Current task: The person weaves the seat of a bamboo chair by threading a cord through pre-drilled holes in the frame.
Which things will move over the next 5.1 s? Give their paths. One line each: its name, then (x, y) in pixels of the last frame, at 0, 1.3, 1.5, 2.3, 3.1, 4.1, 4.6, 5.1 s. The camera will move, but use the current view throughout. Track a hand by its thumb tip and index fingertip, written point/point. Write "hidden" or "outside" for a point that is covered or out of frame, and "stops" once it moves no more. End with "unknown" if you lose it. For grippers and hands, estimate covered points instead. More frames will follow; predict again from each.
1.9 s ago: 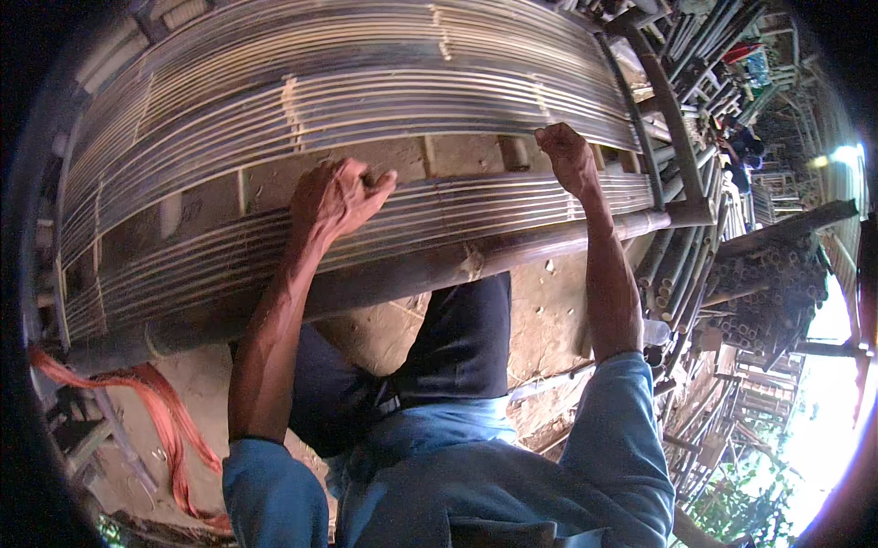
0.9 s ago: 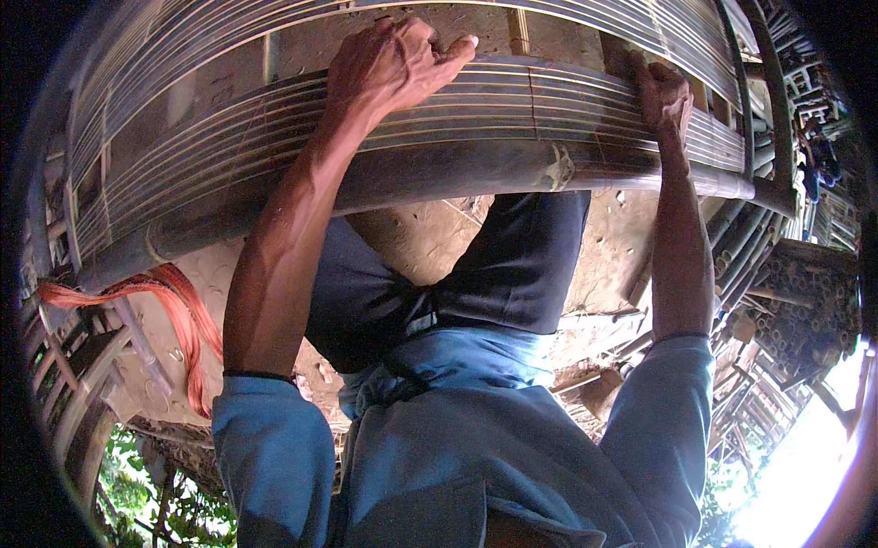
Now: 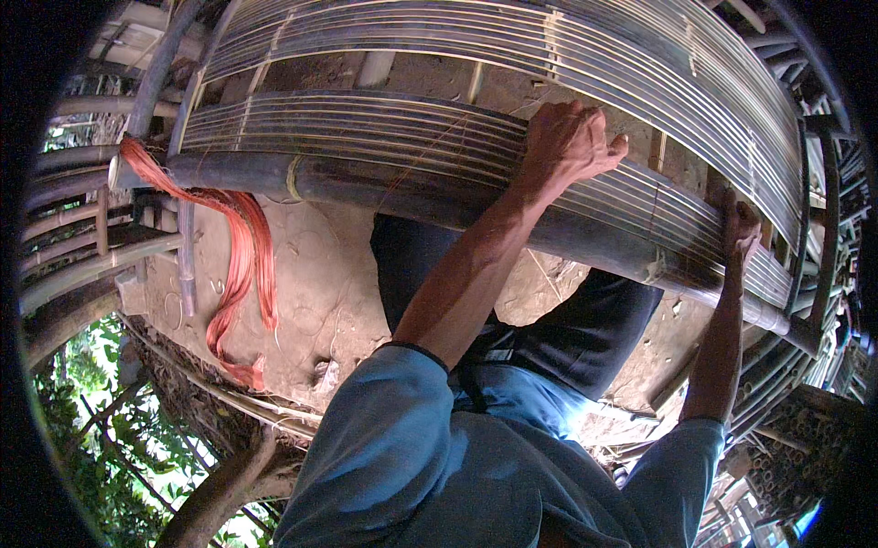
left hand: (620, 140)/(584, 137) (636, 139)/(625, 137) (632, 139)/(623, 136) (549, 263)/(550, 271) (573, 314)/(574, 299) (616, 150)/(578, 144) (618, 153)/(577, 145) (634, 158)/(586, 155)
right hand: (727, 190)/(731, 209) (741, 196)/(741, 191) (757, 179)/(755, 157) (684, 102)/(512, 63) (711, 226)/(714, 219) (694, 229)/(703, 228) stops

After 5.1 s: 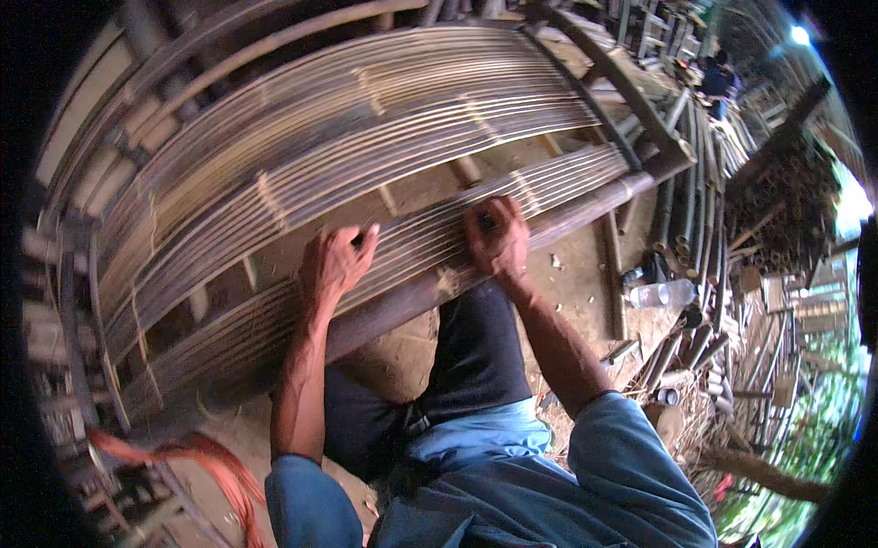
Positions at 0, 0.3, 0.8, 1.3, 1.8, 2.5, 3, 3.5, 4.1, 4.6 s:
thin orange cord: hidden (425, 248) (421, 251) (415, 256) (442, 291) (416, 245) stops
thin orange cord: hidden hidden hidden hidden hidden (282, 297) (270, 302) (268, 304) (239, 345) (213, 359)
left hand: (383, 223)/(358, 249) (383, 227)/(359, 250) (390, 225)/(373, 240) (396, 228)/(374, 232) (398, 224)/(376, 242) (269, 334)/(252, 348) (263, 339)/(252, 348) (256, 339)/(249, 346) (201, 446)/(204, 442) unknown
right hand: (481, 217)/(487, 213) (468, 217)/(481, 209) (432, 272)/(444, 276) (432, 256)/(478, 280) (376, 339)/(416, 345) (308, 276)/(311, 265) (307, 259)/(325, 254) stops

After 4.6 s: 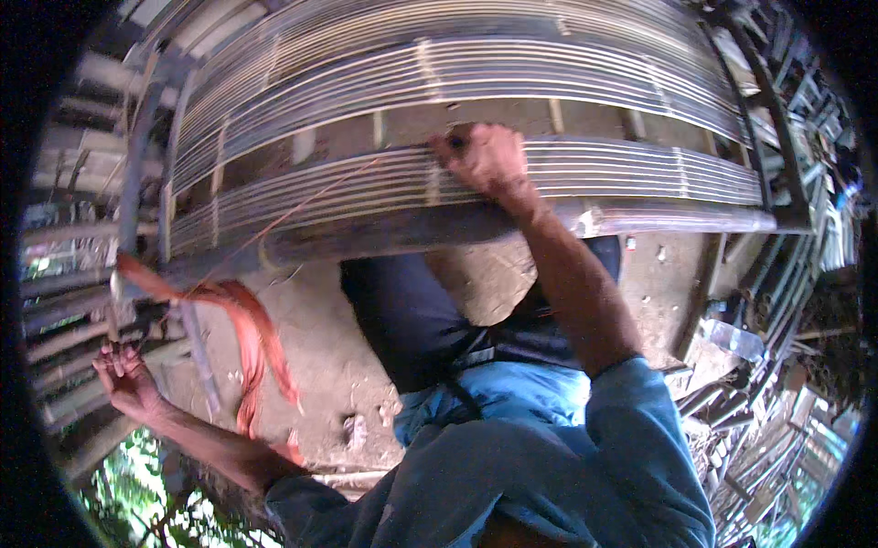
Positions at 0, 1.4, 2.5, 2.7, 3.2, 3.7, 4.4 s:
thin orange cord: (281, 219) hidden (348, 204) (348, 203) (347, 207) (355, 202) (337, 163)
left hand: (99, 367)/(100, 353) (340, 153)/(334, 147) (336, 151)/(333, 148) (334, 150)/(331, 147) (339, 152)/(338, 149) (368, 147)/(357, 142) (339, 166)/(325, 128)
right hand: (429, 141)/(450, 145) (426, 151)/(452, 160) (427, 138)/(452, 143) (424, 136)/(449, 142) (424, 138)/(445, 146) (397, 143)/(391, 139) (390, 114)/(391, 118)

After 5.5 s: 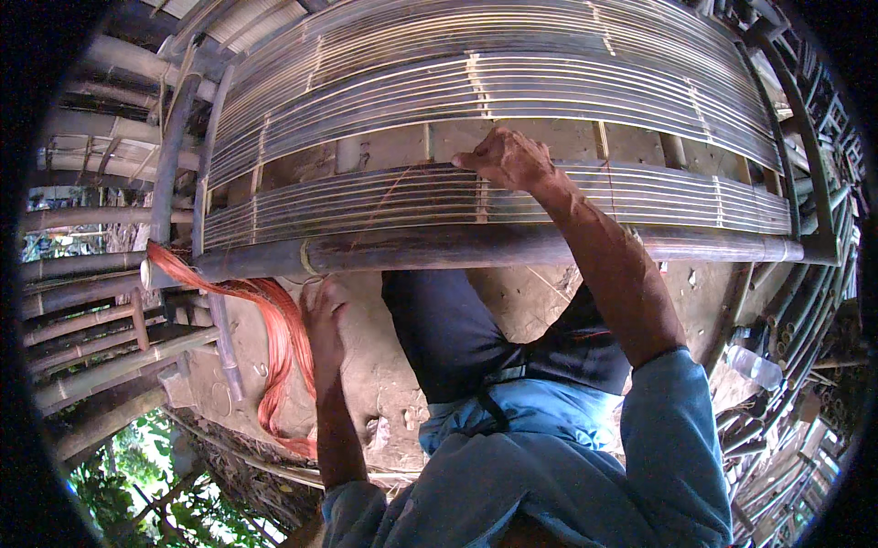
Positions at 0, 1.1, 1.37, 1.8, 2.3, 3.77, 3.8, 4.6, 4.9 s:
thin orange cord: (384, 199) (418, 289) (395, 263) (334, 257) (286, 338) (383, 292) stops
thin orange cord: hidden hidden hidden hidden hidden (259, 230) (262, 223) (285, 180) (300, 184)
left hand: (327, 299)/(311, 285) (355, 334)/(354, 358) (343, 339)/(334, 335) (140, 499)/(90, 449) outside/(131, 525) (234, 281)/(222, 276) (233, 267)/(221, 262) (269, 199)/(247, 190) (271, 211)/(259, 209)
right hand: (456, 160)/(478, 163) (400, 265)/(440, 238) (396, 254)/(434, 243) (399, 226)/(435, 228) (406, 215)/(435, 218) (334, 172)/(336, 166) (341, 163)/(344, 159) (326, 159)/(345, 149) (327, 155)/(350, 143)

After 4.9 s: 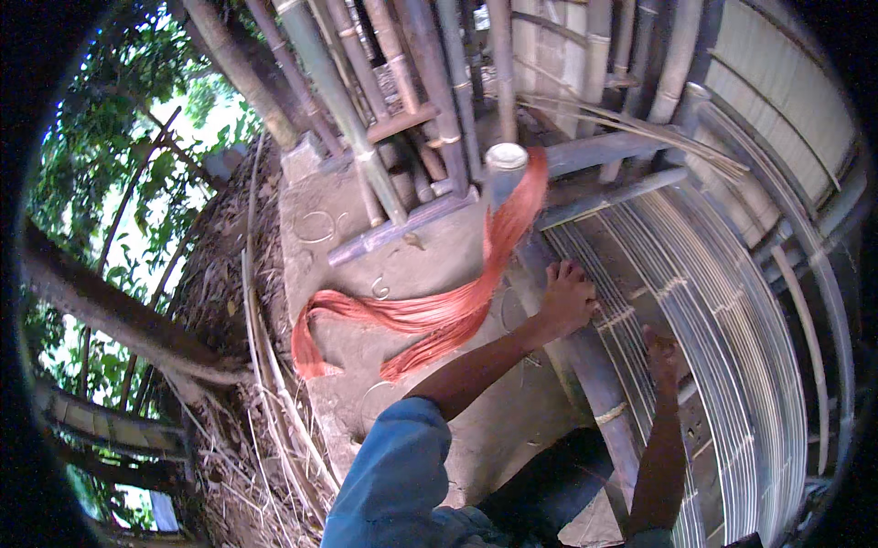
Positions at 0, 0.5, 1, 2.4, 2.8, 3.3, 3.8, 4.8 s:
thin orange cord: (617, 319) (525, 253) (600, 281) (534, 292) (558, 298) (611, 289) (558, 285) hidden
left hand: (598, 310)/(590, 288) (359, 177)/(372, 172) (598, 251)/(602, 246) (291, 308)/(285, 302) (433, 307)/(427, 287) (553, 257)/(553, 281) (462, 247)/(462, 261) (603, 287)/(614, 275)
right hand: (644, 333)/(650, 340) (629, 327)/(625, 327) (614, 310)/(618, 296) (625, 328)/(627, 323) (650, 341)/(643, 329) (629, 334)/(635, 327) (672, 395)/(680, 386) (685, 430)/(692, 418)

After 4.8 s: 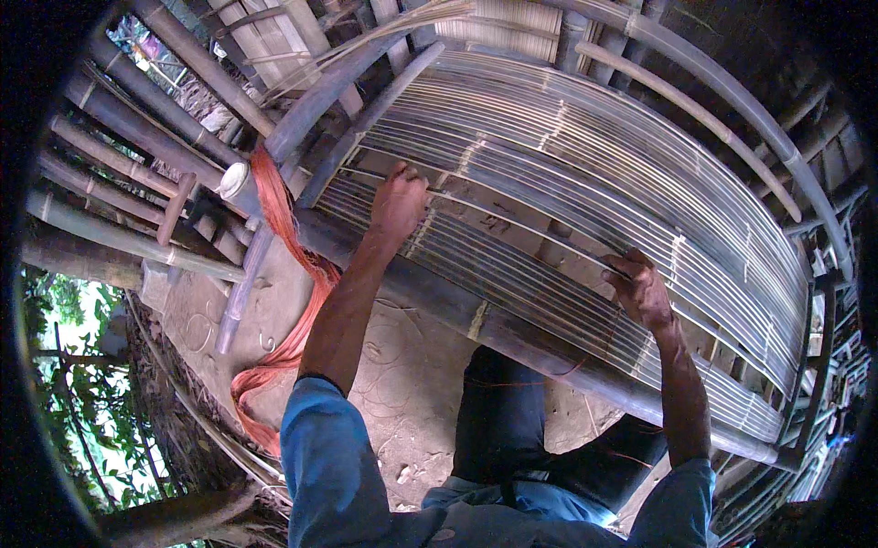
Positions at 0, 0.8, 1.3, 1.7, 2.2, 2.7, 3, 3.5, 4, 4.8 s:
thin orange cord: hidden hidden hidden hidden (392, 219) (410, 224) (350, 230) (406, 187) (453, 196) (380, 222)
long thin bamboo slat: (528, 227) (656, 299) (648, 313) (629, 297) (543, 253) (539, 247) stops
left hand: (423, 199)/(425, 181) (534, 242)/(527, 222) (522, 231)/(507, 221) (467, 207)/(457, 189) (373, 203)/(353, 188) (397, 231)/(383, 227) (256, 269)/(257, 259) (330, 161)/(338, 148) (436, 187)/(431, 178) (280, 281)/(275, 271)
right hand: (607, 276)/(607, 260) (695, 333)/(708, 332) (690, 349)/(702, 349) (645, 308)/(654, 297) (661, 311)/(655, 313) (642, 306)/(649, 309) (635, 278)/(631, 273) (480, 204)/(479, 197) (460, 200)/(461, 201) (480, 188)/(476, 184)

